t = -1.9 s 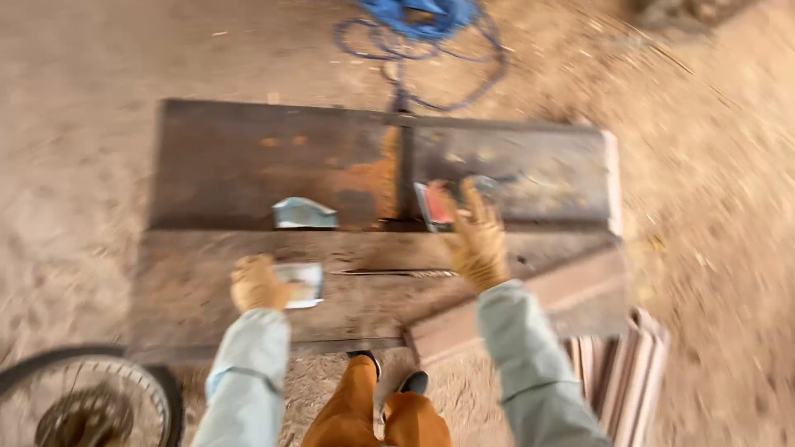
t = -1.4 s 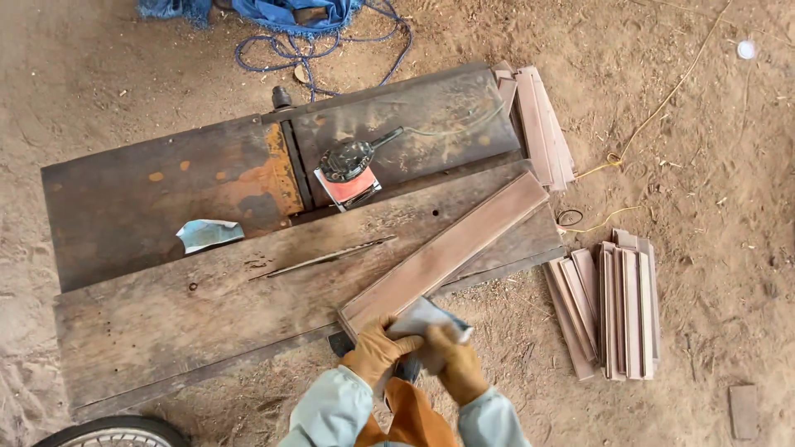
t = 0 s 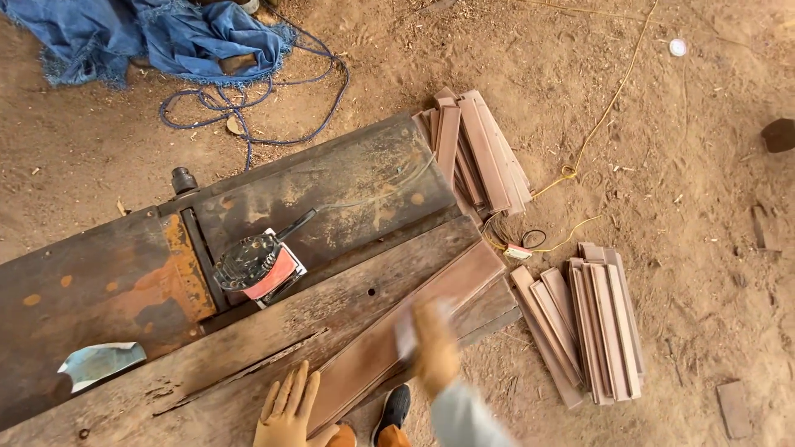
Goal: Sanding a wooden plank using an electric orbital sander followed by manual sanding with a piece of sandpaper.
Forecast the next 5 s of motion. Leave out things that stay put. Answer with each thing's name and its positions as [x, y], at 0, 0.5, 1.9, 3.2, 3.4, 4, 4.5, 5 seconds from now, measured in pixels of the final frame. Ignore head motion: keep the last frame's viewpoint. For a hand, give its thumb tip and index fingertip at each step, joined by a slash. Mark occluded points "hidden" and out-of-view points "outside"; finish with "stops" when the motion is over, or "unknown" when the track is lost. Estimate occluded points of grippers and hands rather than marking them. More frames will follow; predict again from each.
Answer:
reddish-brown wooden plank: [397, 338] [401, 341] [416, 326] [410, 336] [407, 335] [396, 342] [400, 336] [401, 335]
folded white sandpaper piece: [420, 329] [417, 353] [353, 395] [408, 328] [407, 329] [485, 257] [479, 292] [434, 341]
right hand: [386, 381]/[375, 340] [478, 318]/[469, 303] [384, 400]/[341, 374] [412, 349]/[388, 317] [432, 340]/[394, 320] [469, 297]/[449, 270] [475, 310]/[466, 284] [436, 354]/[415, 327]

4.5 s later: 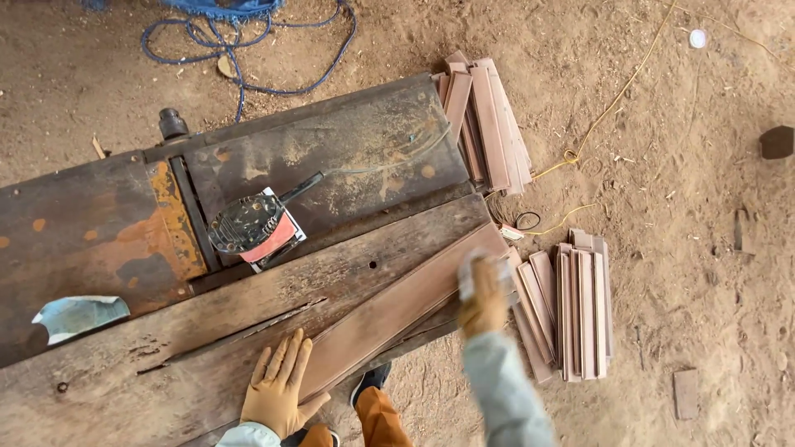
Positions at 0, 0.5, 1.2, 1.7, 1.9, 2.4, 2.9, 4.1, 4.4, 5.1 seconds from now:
reddish-brown wooden plank: [397, 310] [399, 309] [394, 311] [397, 308] [408, 302] [412, 310] [405, 309] [385, 324] [386, 321] [369, 315]
folded white sandpaper piece: [482, 276] [432, 320] [505, 247] [488, 253] [340, 365] [315, 397] [292, 365] [504, 271] [394, 329] [529, 270]
left hand: [326, 395]/[303, 339] [328, 393]/[306, 338] [325, 394]/[302, 338] [323, 397]/[302, 340] [304, 389]/[295, 342] [297, 430]/[264, 357] [281, 424]/[254, 354] [271, 425]/[241, 354] [369, 356]/[345, 310] [381, 333]/[357, 284]
right hand: [477, 294]/[470, 267] [433, 333]/[417, 305] [460, 294]/[442, 265] [448, 292]/[429, 270] [358, 370]/[332, 344] [319, 418]/[288, 394] [291, 390]/[271, 355] [471, 292]/[468, 259] [404, 339]/[381, 313] [523, 284]/[524, 266]

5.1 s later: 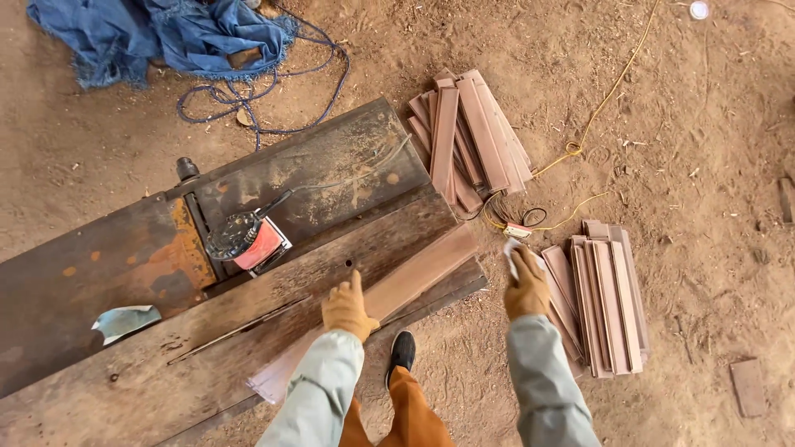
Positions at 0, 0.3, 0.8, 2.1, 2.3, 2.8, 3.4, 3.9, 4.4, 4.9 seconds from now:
reddish-brown wooden plank: [366, 308] [388, 294] [362, 333] [389, 311] [388, 313] [390, 310] [384, 306] [397, 303] stops
folded white sandpaper piece: [514, 257] [567, 321] [557, 314] [392, 336] [488, 251] [492, 270] [407, 300] [405, 289] [405, 295] [385, 317]
left hand: [378, 322]/[355, 282] [403, 298]/[386, 298] [371, 333]/[371, 334] [357, 369]/[334, 320] [355, 370]/[333, 321] [357, 368]/[334, 319] [356, 364]/[324, 313] [369, 361]/[338, 310] [368, 359]/[336, 310] [348, 345]/[329, 307]
right hand: [510, 271]/[510, 254] [561, 324]/[555, 318] [564, 319]/[558, 323] [410, 331]/[402, 316] [477, 276]/[461, 251] [473, 298]/[460, 272] [421, 317]/[401, 291] [423, 306]/[397, 294] [428, 302]/[397, 290] [409, 320]/[382, 307]

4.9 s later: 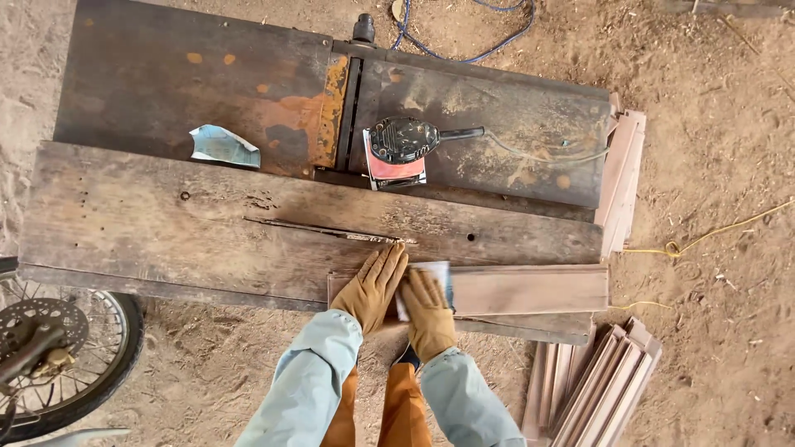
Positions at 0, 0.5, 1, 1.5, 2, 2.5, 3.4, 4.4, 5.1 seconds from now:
reddish-brown wooden plank: [470, 292] [472, 284] [458, 281] [454, 284] [455, 283] [450, 284] [452, 276] stops
folded white sandpaper piece: [425, 288] [450, 299] [479, 299] [531, 301] [550, 297] [537, 296] [487, 292] [469, 278] [554, 269]
left hand: [390, 297]/[402, 255] [358, 339]/[363, 257] [337, 293]/[359, 255] [330, 288]/[357, 260] [321, 303]/[353, 259] [318, 302]/[350, 260] [320, 299]/[353, 254] [315, 290]/[352, 248] [318, 287]/[356, 248]
right hand: [446, 305]/[428, 278] [435, 317]/[420, 303] [455, 314]/[447, 302] [493, 310]/[492, 293] [533, 293]/[526, 287] [495, 307]/[490, 295] [471, 308]/[464, 290] [436, 282]/[434, 250] [545, 273]/[559, 246]

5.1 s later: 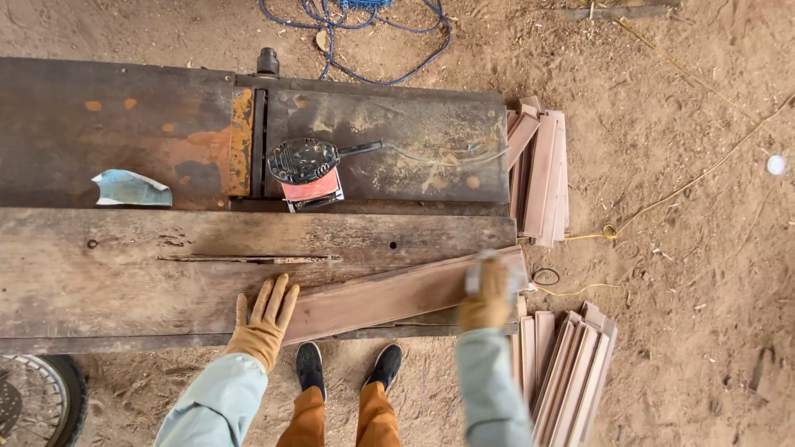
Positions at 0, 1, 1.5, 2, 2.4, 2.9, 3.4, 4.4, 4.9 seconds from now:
folded white sandpaper piece: [492, 276] [511, 253] [526, 277] [525, 287] [469, 282] [394, 295] [342, 310] [311, 294] [280, 294]
left hand: [259, 332]/[295, 286] [271, 330]/[301, 282] [266, 336]/[302, 285] [270, 328]/[304, 281] [264, 328]/[304, 281] [292, 353]/[272, 283] [282, 349]/[256, 291] [275, 322]/[255, 321] [274, 325]/[251, 329]
right hand: [484, 281]/[493, 253] [499, 268]/[493, 247] [506, 292]/[511, 265] [498, 297]/[507, 270] [481, 289]/[486, 256] [401, 318]/[373, 289] [353, 333]/[331, 300] [315, 313]/[293, 297] [282, 310]/[268, 292]

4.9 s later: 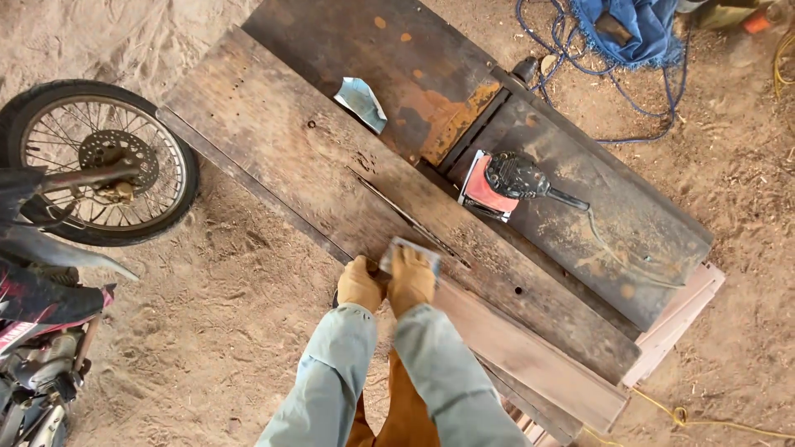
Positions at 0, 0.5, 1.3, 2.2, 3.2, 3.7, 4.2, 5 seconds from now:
reddish-brown wooden plank: [507, 344] [508, 345] [497, 336] [489, 322] [494, 329] [492, 327] [490, 332] [496, 338]
folded white sandpaper piece: [410, 260] [406, 255] [547, 343] [536, 328] [482, 291] [513, 316] [420, 304] [597, 428]
right hand: [403, 273]/[403, 251] [402, 268]/[398, 246] [526, 335]/[520, 329] [535, 345]/[527, 323] [471, 284]/[466, 277] [506, 324]/[498, 310] [448, 337]/[448, 306] [553, 410]/[574, 388]

